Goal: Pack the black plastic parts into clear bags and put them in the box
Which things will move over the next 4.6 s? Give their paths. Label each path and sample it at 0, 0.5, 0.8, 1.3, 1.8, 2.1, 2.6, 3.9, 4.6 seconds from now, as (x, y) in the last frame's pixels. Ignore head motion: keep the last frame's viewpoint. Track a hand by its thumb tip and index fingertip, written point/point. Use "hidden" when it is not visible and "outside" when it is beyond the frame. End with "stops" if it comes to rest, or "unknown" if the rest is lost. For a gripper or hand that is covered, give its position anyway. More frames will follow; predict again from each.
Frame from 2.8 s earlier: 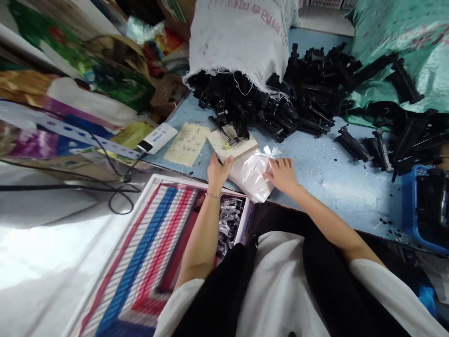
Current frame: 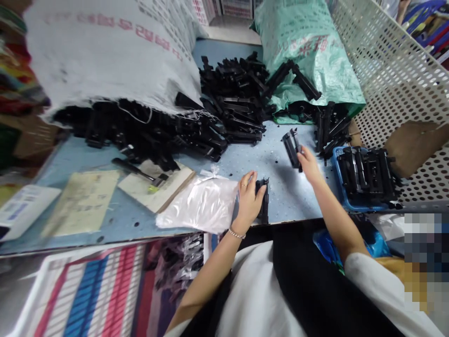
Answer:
black plastic part: (293, 150) (269, 180) (251, 182) (250, 196) hidden hidden hidden hidden (289, 196)
black plastic part: hidden hidden hidden (328, 119) (258, 172) (266, 186) (257, 188) hidden (281, 196)
black plastic part: hidden hidden hidden hidden (320, 154) (320, 154) (320, 154) (267, 193) hidden
left hand: (266, 185)/(259, 173) (275, 185)/(267, 175) (257, 174)/(259, 178) (248, 188)/(243, 181) (270, 175)/(257, 166) (270, 183)/(269, 183) (252, 178)/(258, 181) (263, 182)/(271, 191) unknown
right hand: (296, 153)/(295, 147) (279, 167)/(275, 172) (266, 194)/(264, 193) (313, 134)/(319, 125) (272, 188)/(269, 172) (274, 178)/(273, 173) (256, 222)/(262, 214) (275, 173)/(274, 180) (294, 131)/(289, 131)

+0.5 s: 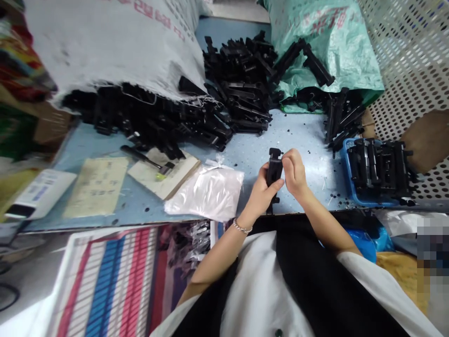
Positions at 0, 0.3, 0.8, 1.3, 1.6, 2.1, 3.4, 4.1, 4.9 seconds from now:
black plastic part: (274, 171) (256, 173) (254, 187) hidden hidden hidden hidden (295, 187) (295, 187)
black plastic part: hidden hidden (339, 107) (263, 163) (271, 177) (261, 179) hidden (285, 189) (285, 189)
black plastic part: hidden hidden hidden (330, 146) (330, 146) (330, 146) (273, 185) hidden hidden
black plastic part: hidden hidden hidden (328, 115) (328, 115) (328, 115) (328, 115) (319, 116) (278, 172)
left hand: (280, 176)/(272, 166) (263, 165)/(263, 170) (253, 179)/(248, 172) (276, 166)/(262, 156) (275, 174)/(274, 175) (257, 169)/(263, 172) (268, 174)/(276, 182) unknown
right hand: (285, 158)/(280, 163) (271, 185)/(269, 184) (322, 124)/(329, 115) (277, 180)/(275, 163) (280, 169)/(279, 164) (260, 213)/(266, 205) (281, 164)/(279, 171) (302, 120)/(296, 121) (292, 167)/(288, 161)

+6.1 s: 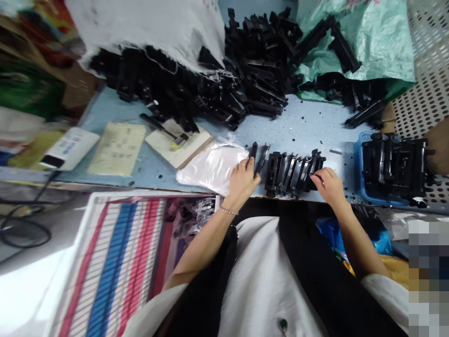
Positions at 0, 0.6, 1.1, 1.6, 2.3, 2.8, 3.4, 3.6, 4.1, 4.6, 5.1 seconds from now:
black plastic part: (282, 173) (282, 173) (282, 173) (282, 173) (282, 173) (282, 173) (282, 173) (282, 173) (262, 160) (264, 155) (237, 164)
black plastic part: (273, 174) (256, 180) (311, 153) (279, 151) (254, 153) (245, 154) (225, 168) (205, 204) hidden hidden hidden
clear plastic bag: hidden hidden hidden (229, 167) (226, 169) (221, 169) (219, 164) (203, 198) hidden hidden hidden
left hand: (254, 172)/(252, 158) (240, 184)/(249, 173) (286, 177)/(277, 159) (231, 167)/(230, 171) (226, 170)/(225, 172) (206, 176)/(217, 167) (232, 200)/(241, 179) (198, 223)/(206, 204) (209, 191)/(213, 190) (231, 172)/(231, 174) (225, 175)/(224, 169)
right hand: (308, 177)/(308, 179) (272, 185)/(261, 161) (311, 170)/(316, 165) (283, 169)/(280, 170) (259, 169)/(255, 173) (247, 172)/(244, 174) (233, 189)/(230, 187) (253, 185)/(241, 178) (271, 161)/(266, 154) (278, 163)/(275, 153) (249, 172)/(242, 174)

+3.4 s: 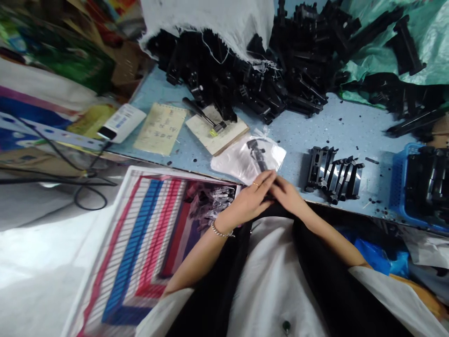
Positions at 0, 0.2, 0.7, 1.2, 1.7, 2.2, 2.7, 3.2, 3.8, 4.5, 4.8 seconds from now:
black plastic part: (333, 176) (333, 176) (333, 176) (333, 176) (333, 176) (333, 176) (333, 176) (333, 176) (312, 161) (292, 147) (293, 135)
black plastic part: (319, 168) (319, 168) (299, 160) (306, 155) (276, 161) (279, 150) (265, 178) (266, 174) (218, 207) hidden hidden
black plastic part: (261, 163) (241, 196) hidden hidden hidden hidden hidden hidden hidden hidden hidden
clear plastic bag: (258, 158) (243, 190) hidden hidden hidden hidden hidden hidden hidden hidden hidden
clear plastic bag: hidden hidden hidden (259, 161) (255, 163) (254, 164) (258, 160) (261, 166) (221, 199) hidden hidden
left hand: (266, 196)/(280, 177) (238, 213)/(245, 196) (241, 183)/(244, 182) (265, 167)/(264, 169) (259, 169)/(258, 163) (250, 159)/(250, 157) (242, 165)/(253, 148) (256, 187)/(273, 170) (210, 216)/(219, 206) (267, 169)/(267, 171) (259, 162)/(258, 164)
right hand: (268, 185)/(263, 182) (290, 184)/(277, 175) (308, 162)/(301, 153) (320, 166)/(315, 154) (285, 170)/(277, 170) (285, 159)/(278, 160) (273, 183)/(265, 190) (275, 179)/(275, 181) (306, 167)/(295, 162) (307, 156)/(304, 152) (293, 160)/(292, 162)

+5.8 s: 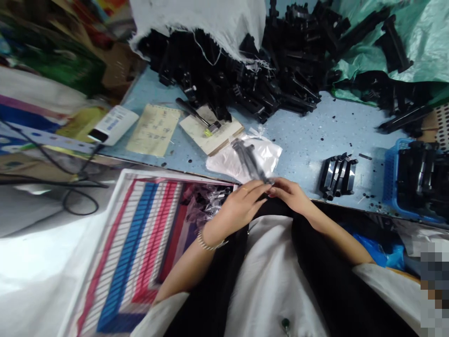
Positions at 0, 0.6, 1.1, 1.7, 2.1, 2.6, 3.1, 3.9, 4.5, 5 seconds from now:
black plastic part: (348, 176) (348, 176) (348, 176) (348, 176) (348, 176) (345, 175) (306, 155) (278, 140) (279, 145) (284, 167)
black plastic part: (338, 174) (311, 165) (282, 141) (273, 176) (262, 161) (218, 198) hidden hidden hidden hidden
clear plastic bag: hidden hidden (254, 159) (257, 158) (260, 157) (219, 198) hidden hidden hidden hidden
left hand: (260, 203)/(271, 186) (233, 182)/(234, 184) (258, 157)/(256, 162) (246, 161)/(256, 144) (264, 196)/(283, 183) (220, 209)/(228, 205) (266, 165)/(266, 165) (257, 160)/(251, 166) (249, 162)/(254, 159) (243, 162)/(254, 155)
right hand: (275, 184)/(270, 182) (322, 162)/(315, 156) (286, 158)/(282, 160) (284, 182)/(278, 190) (269, 184)/(267, 182) (345, 180)/(355, 173) (309, 168)/(307, 165) (281, 153)/(278, 155) (279, 159)/(277, 158) (288, 181)/(280, 184)

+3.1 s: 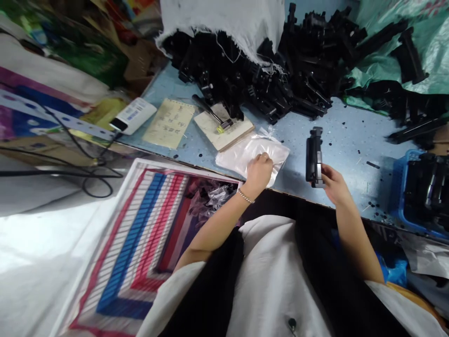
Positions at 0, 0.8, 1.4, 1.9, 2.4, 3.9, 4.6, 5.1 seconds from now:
black plastic part: (315, 157) (292, 139) (292, 145) (294, 166) (270, 169) hidden hidden hidden
black plastic part: hidden hidden hidden hidden hidden hidden (337, 89) (364, 128)
bunch of black plastic parts: hidden hidden hidden hidden hidden hidden (315, 92) (333, 128)
left hand: (273, 165)/(273, 165) (265, 159)/(259, 165) (257, 161)/(263, 158) (251, 160)/(263, 154) (258, 182)/(275, 161) unknown
right hand: (316, 171)/(314, 168) (291, 153)/(287, 156) (288, 159)/(286, 158) (295, 182)/(287, 184) (275, 175)/(274, 177) (291, 181)/(287, 177) (331, 91)/(336, 82) (358, 142)/(370, 130)

